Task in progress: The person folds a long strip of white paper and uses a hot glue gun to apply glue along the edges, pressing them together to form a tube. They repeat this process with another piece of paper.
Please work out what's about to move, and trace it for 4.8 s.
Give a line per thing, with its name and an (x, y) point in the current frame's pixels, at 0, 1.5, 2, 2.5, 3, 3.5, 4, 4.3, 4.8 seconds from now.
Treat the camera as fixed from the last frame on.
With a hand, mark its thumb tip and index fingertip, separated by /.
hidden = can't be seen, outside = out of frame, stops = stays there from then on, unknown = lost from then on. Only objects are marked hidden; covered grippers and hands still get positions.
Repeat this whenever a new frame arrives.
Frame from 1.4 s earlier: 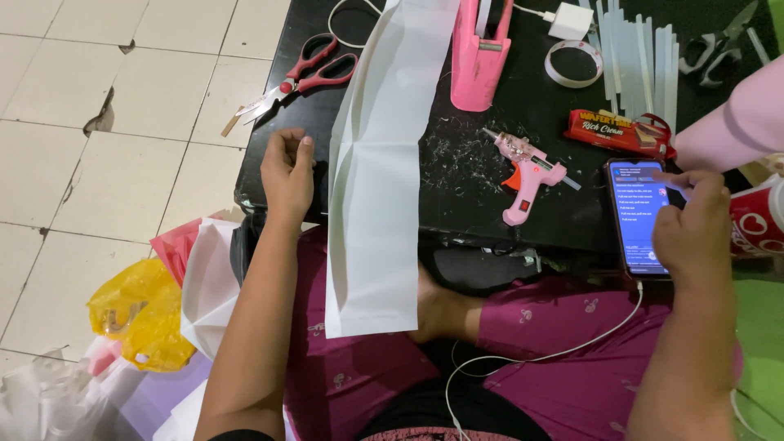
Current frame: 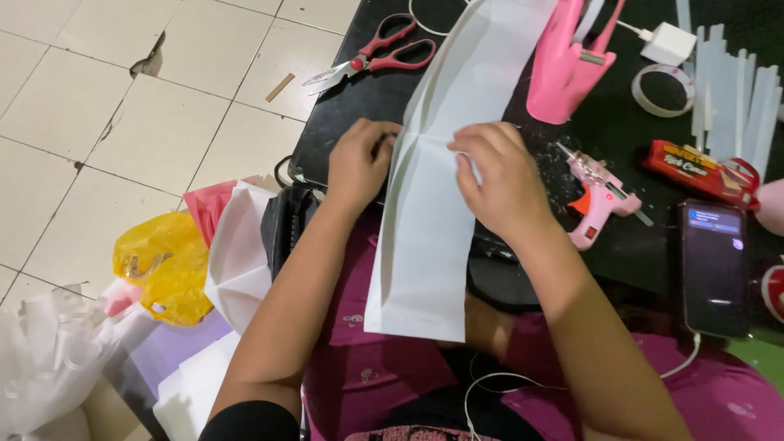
long folded white paper strip: (441, 149) (446, 144) (449, 144) (447, 141) (453, 140) (452, 135) (445, 147) (451, 141) (451, 141)
left hand: (389, 141)/(400, 132) (409, 150)/(411, 145) (409, 155)/(409, 98) (409, 157)/(409, 97) (409, 154)/(410, 96) (409, 152)/(408, 95) (396, 133)/(404, 113) (394, 133)/(401, 119) (397, 134)/(405, 128)
right hand: (462, 155)/(450, 146) (424, 173)/(430, 136) (425, 172)/(418, 139) (417, 174)/(414, 140) (418, 174)/(413, 131) (441, 165)/(435, 123) (527, 299)/(513, 292) (530, 303)/(512, 302) (528, 308)/(510, 308)

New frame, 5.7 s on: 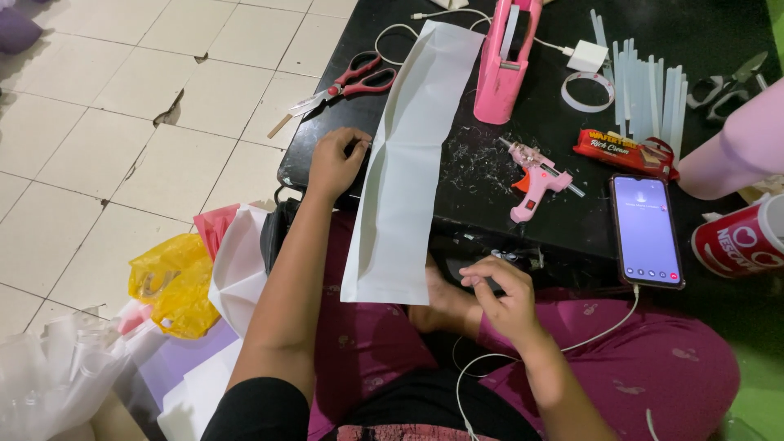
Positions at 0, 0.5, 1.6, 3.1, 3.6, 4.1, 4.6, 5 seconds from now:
left hand: (361, 145)/(367, 143) (360, 145)/(366, 143) (361, 144)/(365, 143) (375, 150)/(378, 142) (382, 157)/(380, 146) (381, 157)/(382, 144) (370, 139)/(376, 137) (377, 145)/(379, 138)

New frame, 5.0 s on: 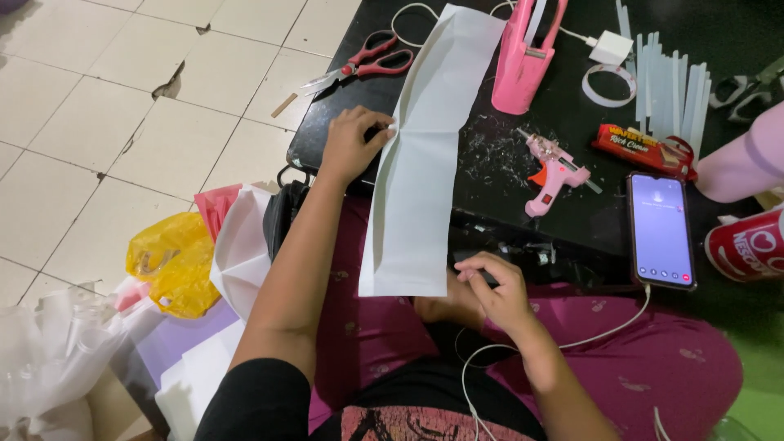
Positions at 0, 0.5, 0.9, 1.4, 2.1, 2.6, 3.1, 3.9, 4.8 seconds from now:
left hand: (390, 135)/(392, 128) (395, 135)/(395, 133) (396, 139)/(395, 133) (396, 140)/(396, 133) (398, 141)/(396, 133) (397, 140)/(396, 133) (397, 144)/(397, 135) stops
right hand: (470, 273)/(454, 271) (469, 273)/(453, 272) (467, 274)/(452, 273) (466, 275)/(450, 274) (465, 275)/(450, 275) (466, 273)/(450, 273) (428, 158)/(420, 161) (416, 152)/(403, 140) (417, 153)/(399, 143)

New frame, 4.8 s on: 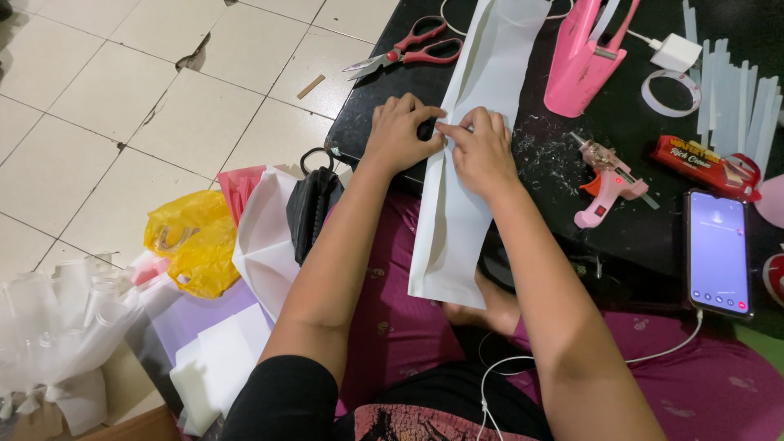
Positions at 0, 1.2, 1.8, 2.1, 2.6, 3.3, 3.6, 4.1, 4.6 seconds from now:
left hand: (440, 140)/(439, 119) (438, 137)/(437, 116) (437, 136)/(436, 116) (437, 137)/(435, 116) (437, 137)/(432, 117) (419, 129)/(423, 123) (405, 208)/(410, 200) (390, 207)/(392, 196) (399, 195)/(400, 186)
right hand: (459, 145)/(441, 133) (459, 142)/(444, 129) (458, 141)/(443, 124) (454, 143)/(442, 126) (453, 142)/(440, 122) (455, 142)/(444, 121) (501, 153)/(497, 149) (783, 272)/outside (781, 304)/outside

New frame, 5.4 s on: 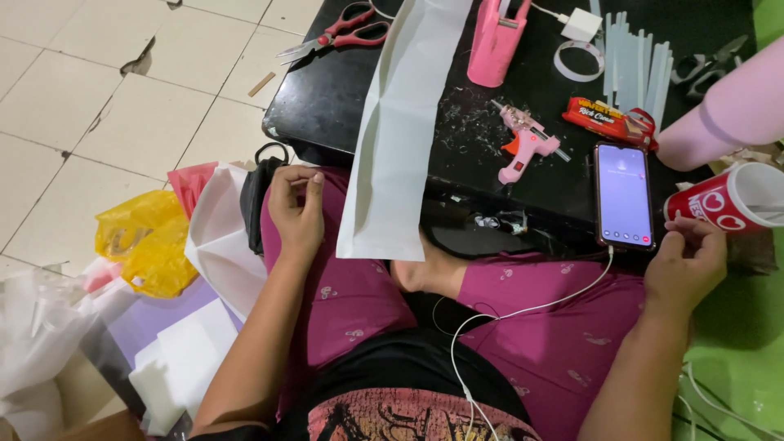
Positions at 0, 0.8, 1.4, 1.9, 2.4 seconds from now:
long folded white paper strip: (399, 116) (343, 140) (298, 165) (315, 174) (306, 176)
left hand: (318, 176)/(313, 176) (267, 239)/(263, 217) (156, 244)/(164, 234) (204, 260)/(220, 248) (223, 214)/(228, 211)

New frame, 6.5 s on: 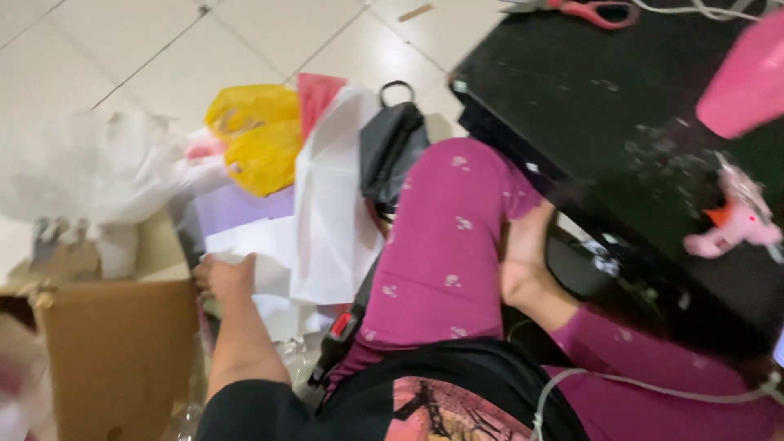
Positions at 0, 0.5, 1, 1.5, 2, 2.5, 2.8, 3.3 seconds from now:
white paper sheet: (260, 272) (257, 249) (260, 243) (245, 236) (184, 162) (568, 169) (641, 312) (687, 312)
left hand: (253, 252)/(211, 257) (256, 256)/(212, 255) (243, 242)/(232, 245) (211, 246)/(210, 240) (143, 172)/(139, 171) (488, 173)/(493, 151) (605, 276)/(625, 258) (553, 317)/(562, 292)

